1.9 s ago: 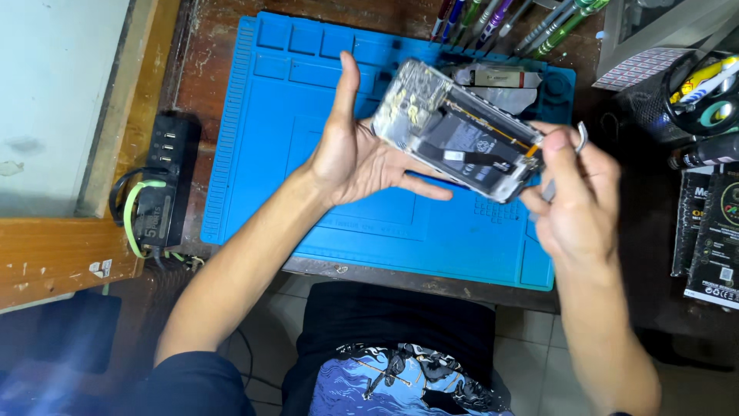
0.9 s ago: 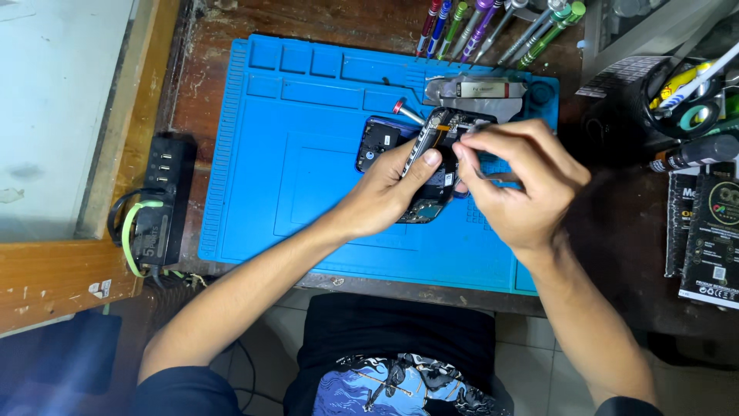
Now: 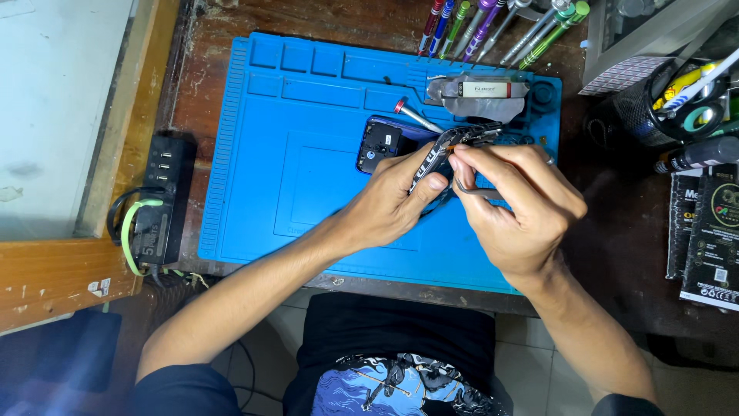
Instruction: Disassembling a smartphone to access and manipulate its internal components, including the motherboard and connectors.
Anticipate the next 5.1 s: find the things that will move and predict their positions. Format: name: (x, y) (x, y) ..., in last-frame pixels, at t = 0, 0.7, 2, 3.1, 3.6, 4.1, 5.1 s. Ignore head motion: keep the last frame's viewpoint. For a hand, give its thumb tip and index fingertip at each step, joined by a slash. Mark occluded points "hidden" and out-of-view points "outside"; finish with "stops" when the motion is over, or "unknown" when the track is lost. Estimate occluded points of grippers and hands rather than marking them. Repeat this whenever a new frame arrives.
opened smartphone with exposed battery: (445, 169) (440, 173) (441, 169) (447, 164) (387, 124) (346, 96) (427, 168)
curved metal tweezers: (487, 193) (495, 177) (492, 177) (489, 191) (574, 130) (491, 155) (531, 150)
black flex cable with orange end: hidden hidden hidden hidden (507, 128) (440, 143) hidden
left hand: (441, 181)/(466, 156) (427, 181)/(467, 142) (429, 186)/(469, 146) (426, 179)/(466, 139) (335, 108)/(410, 91) (309, 74)/(373, 64) (437, 167)/(455, 158)
right hand: (460, 150)/(460, 149) (458, 148)/(461, 149) (451, 149)/(468, 151) (453, 158)/(463, 164) (534, 109)/(546, 102) (462, 151)/(467, 154) (505, 148)/(532, 133)

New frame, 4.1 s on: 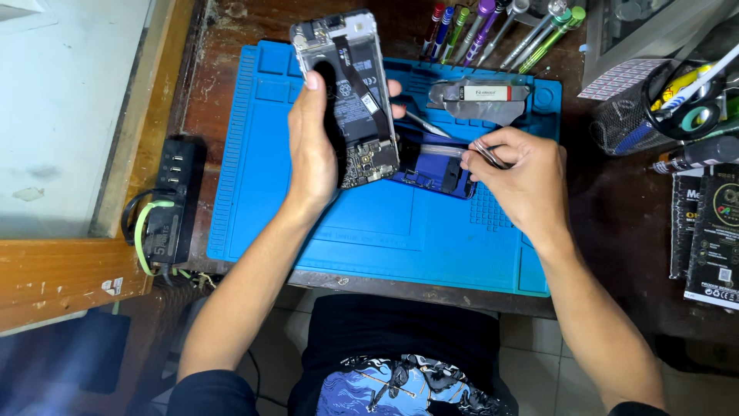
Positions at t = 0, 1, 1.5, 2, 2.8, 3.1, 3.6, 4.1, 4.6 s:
opened smartphone with exposed battery: (350, 99) (428, 168) (430, 175) (431, 176) (431, 180) (431, 179) (413, 194) (395, 232) (415, 226)
curved metal tweezers: (491, 156) (529, 149) (513, 165) (509, 166) (499, 168) (501, 167) (522, 165) (511, 223) (514, 228)
left hand: (315, 78)/(375, 69) (438, 167)/(455, 159) (442, 173)/(460, 157) (444, 173)/(456, 166) (449, 176)/(459, 168) (450, 175)/(460, 170) (433, 190)/(446, 175) (419, 251)/(437, 213) (433, 242)/(432, 203)
right hand: (463, 153)/(468, 155) (504, 148)/(530, 134) (489, 144)/(495, 147) (488, 141)/(489, 148) (479, 147)/(486, 149) (480, 148)/(485, 139) (503, 143)/(498, 143) (496, 210)/(494, 212) (451, 133)/(449, 127)

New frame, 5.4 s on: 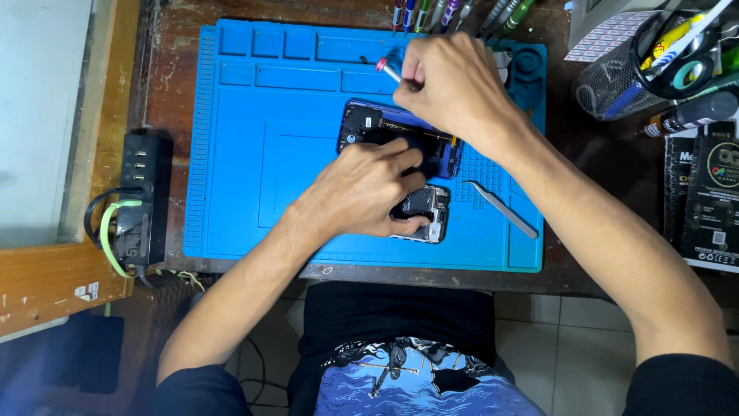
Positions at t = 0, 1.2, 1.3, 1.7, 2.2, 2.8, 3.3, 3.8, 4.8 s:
silver screwdriver with red cap: (395, 75) (478, 161) (476, 164) (469, 168) (448, 190) (458, 190) (458, 189) (461, 182) (455, 185)
left hand: (425, 221)/(402, 187) (429, 202)/(425, 201) (424, 204)/(424, 203) (417, 212)/(430, 210) (416, 211)/(435, 212) (414, 211)/(434, 212) (417, 211)/(429, 213) (386, 159)/(384, 162) (370, 146)/(365, 147)
right hand: (412, 82)/(408, 86) (455, 189)/(502, 126) (459, 189)/(506, 125) (460, 190)/(501, 137) (443, 202)/(452, 185) (447, 201)/(466, 184) (443, 209)/(466, 180) (462, 198)/(474, 174) (446, 198)/(469, 182)

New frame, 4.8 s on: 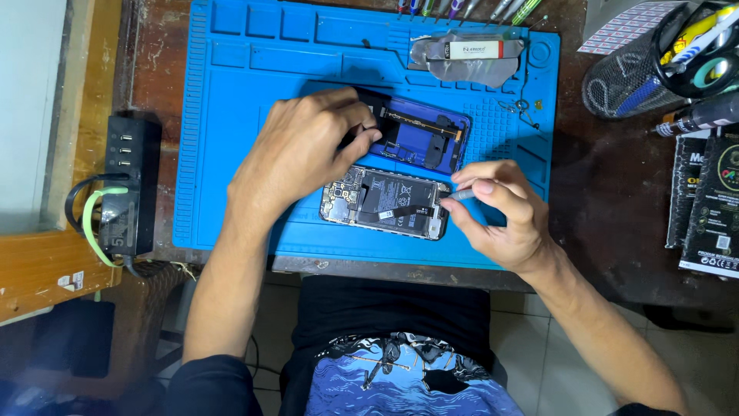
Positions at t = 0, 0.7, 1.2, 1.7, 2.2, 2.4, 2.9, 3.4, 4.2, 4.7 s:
silver screwdriver with red cap: (464, 193) (459, 196) (460, 190) (464, 186) (471, 177) (475, 175) (503, 164) (539, 151) (517, 152) (419, 84)
left hand: (370, 139)/(364, 139) (372, 141)/(364, 139) (373, 143)/(367, 141) (379, 150)/(373, 148) (396, 164)/(389, 172) (410, 185)/(408, 187) (435, 206)/(432, 210) (412, 138)/(404, 138) (406, 138)/(403, 132) (378, 110)/(369, 96)
right hand: (448, 196)/(474, 182) (449, 200)/(464, 188) (449, 212)/(473, 183) (460, 194)/(480, 164) (456, 192)/(498, 147) (458, 191)/(511, 137) (474, 183)/(555, 121) (504, 163)/(609, 110) (491, 164)/(571, 113) (448, 96)/(436, 82)

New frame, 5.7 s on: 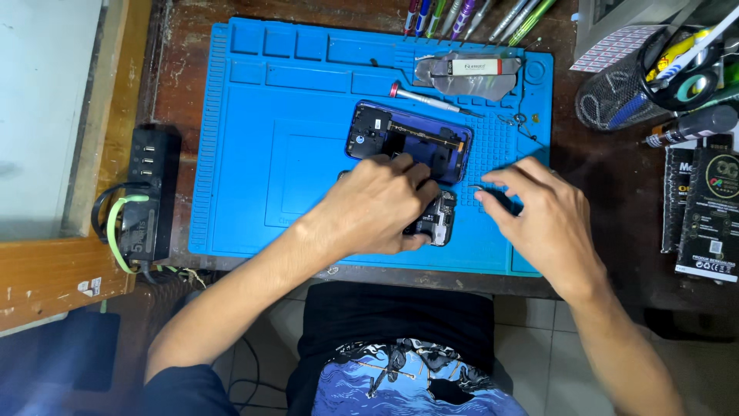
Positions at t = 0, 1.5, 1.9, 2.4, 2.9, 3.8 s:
opened smartphone with exposed battery: (404, 214) (438, 165) (442, 173) (442, 184) (442, 187) (443, 192)
curved metal tweezers: (503, 202) (519, 95) (483, 130) (470, 145) (469, 145) (473, 156)
left hand: (426, 241)/(414, 196) (452, 158)/(430, 136) (458, 184)/(436, 149) (465, 198)/(442, 165) (465, 201)/(444, 166) (468, 207)/(453, 173)
right hand: (479, 193)/(486, 182) (486, 105)/(483, 114) (481, 160)/(487, 156) (478, 175)/(496, 183) (479, 181)/(494, 185) (489, 186)/(485, 174)

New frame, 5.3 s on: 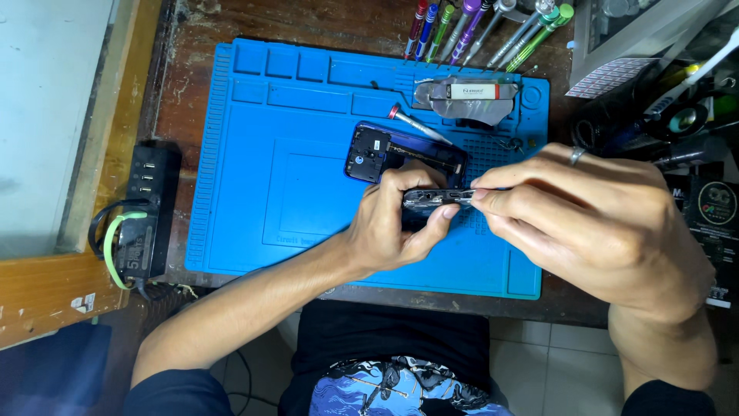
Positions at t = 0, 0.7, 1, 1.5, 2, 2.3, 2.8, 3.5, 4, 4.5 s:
opened smartphone with exposed battery: (436, 202) (439, 207) (439, 209) (440, 212) (444, 216) (441, 202) (427, 199) (411, 213) (405, 211) (403, 211)
curved metal tweezers: (466, 195) (473, 201) (470, 204) (470, 209) (476, 215) (475, 202) (535, 157) (511, 183) (500, 182) (494, 181)
left hand: (451, 211)/(430, 183) (455, 217)/(433, 190) (456, 217)/(433, 194) (458, 221)/(438, 194) (463, 225)/(445, 199) (459, 213)/(439, 185) (440, 162)/(435, 142) (448, 185)/(453, 161) (446, 183)/(446, 163) (445, 181)/(446, 161)
right hand: (481, 196)/(496, 205) (487, 206)/(503, 216) (482, 211)/(494, 213) (487, 223)/(491, 218) (492, 226)/(487, 217) (496, 209)/(489, 202) (499, 151)/(504, 148) (490, 186)/(495, 182) (478, 180)/(489, 179) (473, 177)/(487, 178)

